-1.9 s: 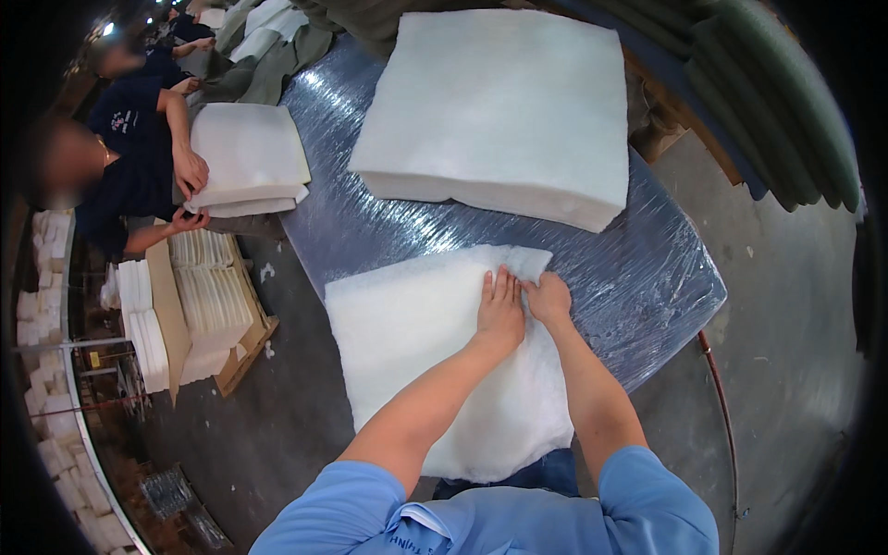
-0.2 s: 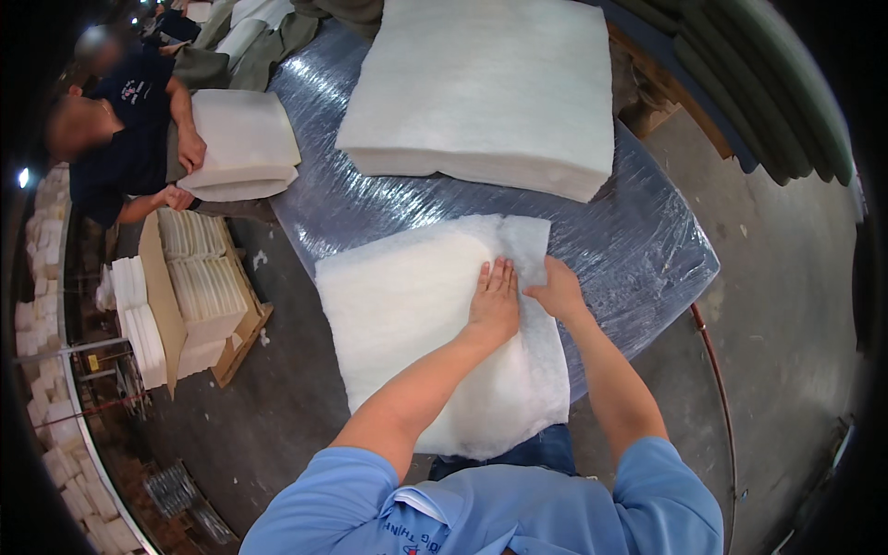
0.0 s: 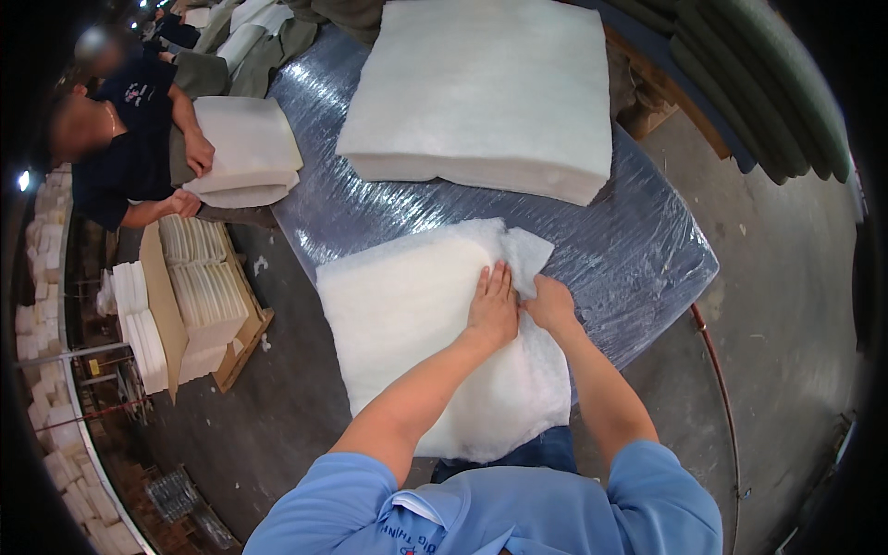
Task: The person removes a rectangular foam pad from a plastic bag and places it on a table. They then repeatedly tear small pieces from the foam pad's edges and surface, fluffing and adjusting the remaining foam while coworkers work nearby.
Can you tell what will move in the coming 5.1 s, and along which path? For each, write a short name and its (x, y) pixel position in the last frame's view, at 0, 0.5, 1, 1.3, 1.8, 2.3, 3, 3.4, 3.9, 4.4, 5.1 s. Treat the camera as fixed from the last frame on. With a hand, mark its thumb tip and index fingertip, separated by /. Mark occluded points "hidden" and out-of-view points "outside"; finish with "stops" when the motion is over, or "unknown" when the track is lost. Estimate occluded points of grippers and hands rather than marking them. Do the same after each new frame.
white fiber batting sheet: (441, 337) (440, 336) (440, 337) (441, 336) (441, 337) (445, 338) (451, 348) (443, 380) (416, 374) stops
small white batting patch: (526, 258) (526, 255) (541, 257) (540, 262) (537, 246) (606, 258) (690, 380) (665, 379) (442, 418) (372, 476) (314, 395)
left hand: (516, 306)/(510, 277) (519, 317)/(513, 283) (518, 312)/(513, 278) (521, 332)/(519, 300) (520, 307)/(514, 276) (523, 295)/(513, 258) (481, 235)/(477, 220) (426, 374)/(439, 372) (387, 470)/(397, 420) (373, 484)/(382, 473) (315, 409)/(323, 411)
right hand: (523, 301)/(536, 285) (524, 291)/(535, 285) (537, 308)/(538, 294) (534, 308)/(541, 295) (541, 273)/(546, 272) (608, 264)/(605, 261) (703, 381)/(703, 375) (670, 378)/(672, 367) (439, 438)/(438, 419) (374, 495)/(377, 472) (310, 406)/(310, 397)

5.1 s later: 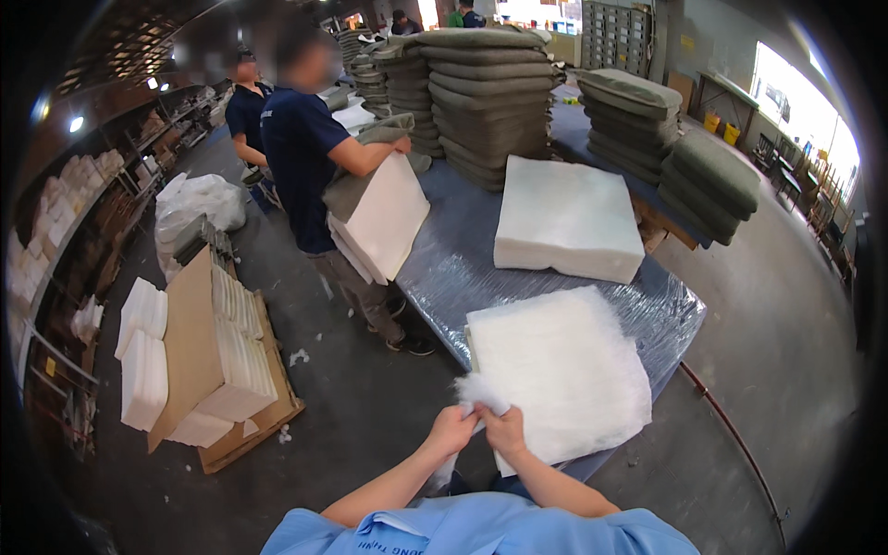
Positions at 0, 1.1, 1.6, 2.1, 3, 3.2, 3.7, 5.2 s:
white fiber batting sheet: (558, 372) (563, 377) (563, 363) (556, 373) (570, 354) stops
cream foam pad with rounded corners: hidden (558, 383) (553, 345) (547, 308) stops
small white batting patch: (483, 394) (637, 433) (662, 427) (566, 298) (555, 308) stops
left hand: (481, 409)/(481, 417) (505, 347)/(490, 344) (555, 279)/(549, 281) (560, 384)/(568, 383) (553, 307)/(552, 313) (554, 310)/(554, 317) (545, 308)/(545, 314) (547, 325)/(547, 298)
right hand: (477, 406)/(475, 399) (629, 425)/(629, 425) (656, 425)/(657, 427) (578, 299)/(575, 297) (557, 312)/(556, 313) (557, 315)/(558, 320) (557, 315)/(560, 322) (558, 313)/(564, 302)

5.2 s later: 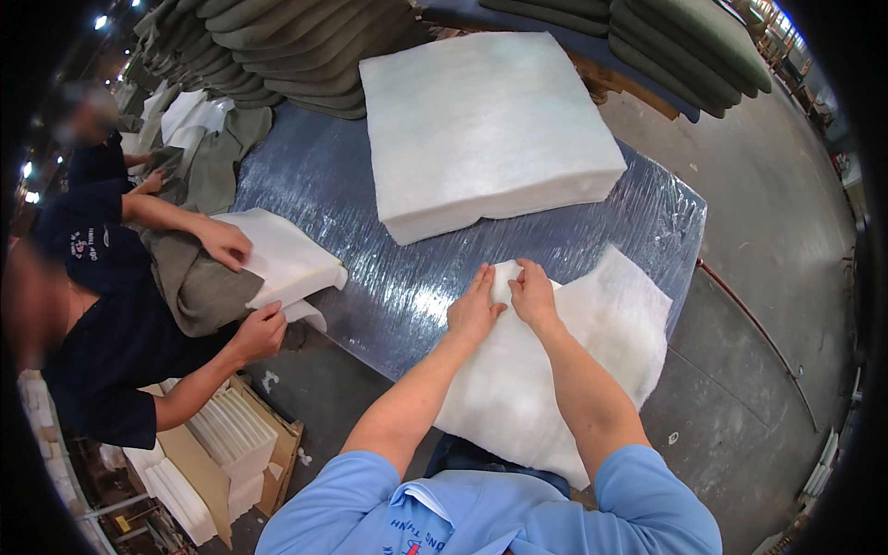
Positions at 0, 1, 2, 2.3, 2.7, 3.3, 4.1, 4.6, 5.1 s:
white fiber batting sheet: (545, 375) (545, 375) (566, 390) (534, 414) (525, 429) (525, 429) (525, 429) (525, 429) (526, 411)
wispy white batting scrap: hidden hidden hidden (378, 437) (372, 440) (402, 459) (430, 463) (402, 460) (420, 465)
left hand: (502, 307)/(489, 265) (512, 311)/(492, 261) (478, 330)/(478, 318) (414, 404)/(418, 393) (353, 401)/(366, 388) (391, 464)/(362, 404) (419, 457)/(424, 447) (405, 450)/(410, 441) (427, 464)/(435, 457)
right hand: (512, 281)/(516, 262) (506, 297)/(511, 254) (649, 380)/(652, 368) (580, 481)/(575, 464) (558, 419)/(575, 396) (418, 458)/(415, 450) (436, 457)/(435, 454) (532, 501)/(536, 493) (587, 459)/(591, 456)

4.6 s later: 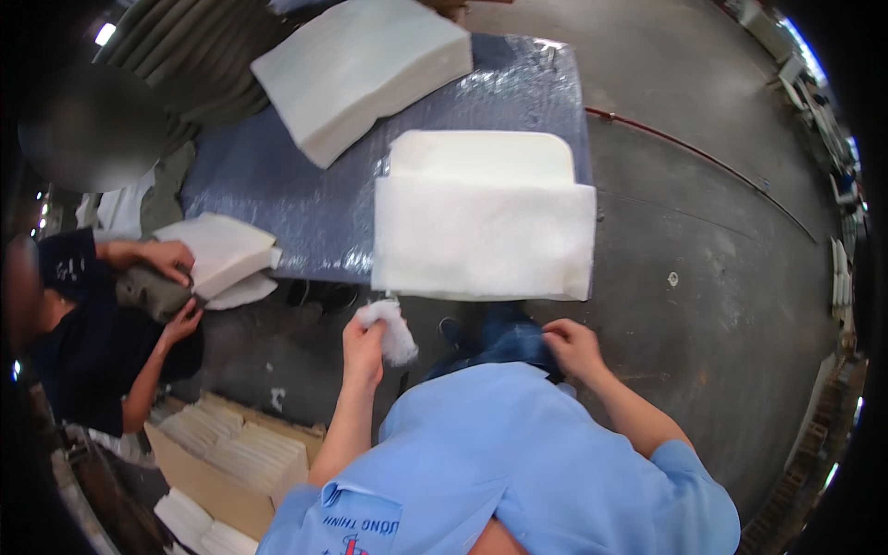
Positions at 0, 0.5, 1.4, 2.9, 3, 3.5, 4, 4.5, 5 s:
white fiber batting sheet: (484, 239) (487, 241) (503, 236) (490, 236) (489, 239) (490, 240) (499, 240) (490, 240) (499, 239)
wispy white batting scrap: (390, 330) (412, 332) hidden hidden hidden hidden hidden hidden hidden
left hand: (388, 316)/(390, 305) (417, 327)/(422, 318) (568, 273)/(561, 256) (528, 225)/(525, 232) (524, 224)/(521, 231) (508, 221)/(514, 227) (527, 215)/(506, 195) (519, 239)/(514, 237) (488, 215)/(488, 217)
right hand: (546, 335)/(547, 328) (579, 278)/(583, 278) (581, 259)/(575, 264) (532, 224)/(533, 227) (530, 224)/(532, 226) (538, 243)/(536, 240) (537, 244)/(535, 230) (531, 242)/(533, 237) (548, 259)/(540, 242)

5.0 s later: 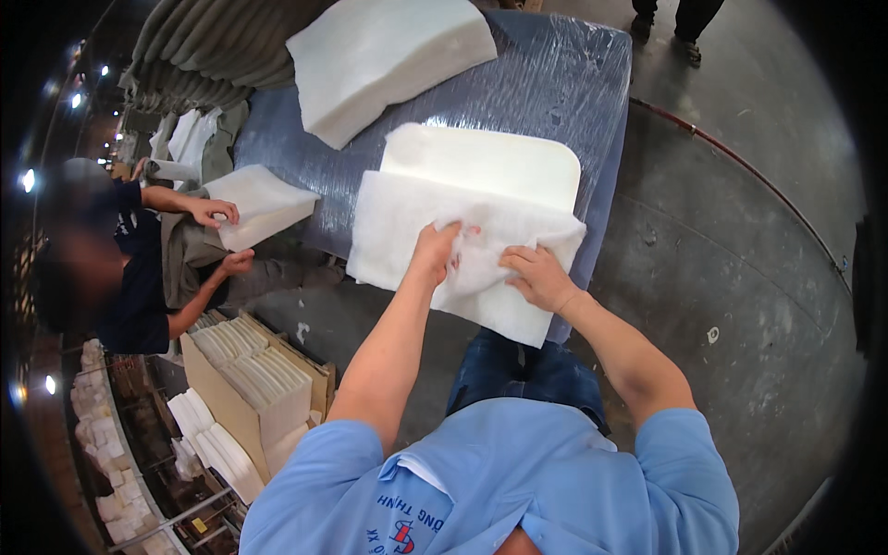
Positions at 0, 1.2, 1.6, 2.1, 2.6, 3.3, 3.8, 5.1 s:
small white batting patch: (483, 257) (571, 164) (525, 220) (539, 193) (540, 173) (550, 162) (556, 168) (542, 162)
left hand: (457, 225)/(462, 225) (474, 317)/(486, 281) (502, 225)/(503, 226) (527, 189)/(521, 199) (526, 179)/(518, 182) (537, 184)/(543, 186) (545, 180)/(557, 167) (535, 194)/(522, 181)
right hand: (510, 286)/(505, 265) (526, 178)/(514, 186) (511, 253)/(512, 252) (550, 189)/(543, 192) (552, 181)/(561, 170) (567, 156)/(574, 158) (577, 160)/(582, 157) (537, 165)/(557, 147)

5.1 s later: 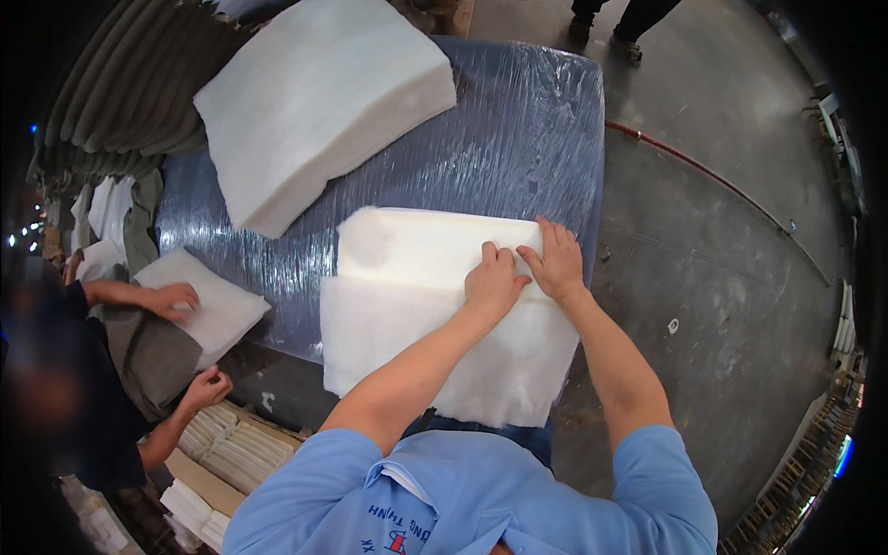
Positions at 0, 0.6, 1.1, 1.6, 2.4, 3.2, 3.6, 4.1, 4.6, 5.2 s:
white fiber batting sheet: (447, 347) (447, 347) (447, 347) (447, 347) (449, 355) (454, 248) (446, 255) (448, 311) (451, 302) (452, 301)
small white batting patch: (534, 247) (547, 243) (544, 244) (539, 267) (552, 269) hidden hidden hidden hidden hidden
wispy white batting scrap: hidden hidden hidden (372, 433) (320, 391) hidden hidden hidden (331, 380) (310, 377)
left hand: (525, 278)/(509, 263) (469, 341)/(467, 348) (464, 367)/(467, 380) (361, 395)/(362, 396) (322, 345)/(320, 353) (315, 249)/(289, 211) (411, 280)/(442, 261) (376, 416)/(378, 399) (342, 345)/(337, 340) (309, 338)/(306, 331)
right hand: (524, 245)/(542, 218) (524, 238)/(545, 211) (519, 248)/(540, 215) (553, 273)/(577, 242) (541, 377)/(541, 370) (585, 231)/(591, 210) (502, 331)/(485, 325) (503, 419)/(504, 405) (549, 362)/(555, 364) (569, 358)/(564, 356)

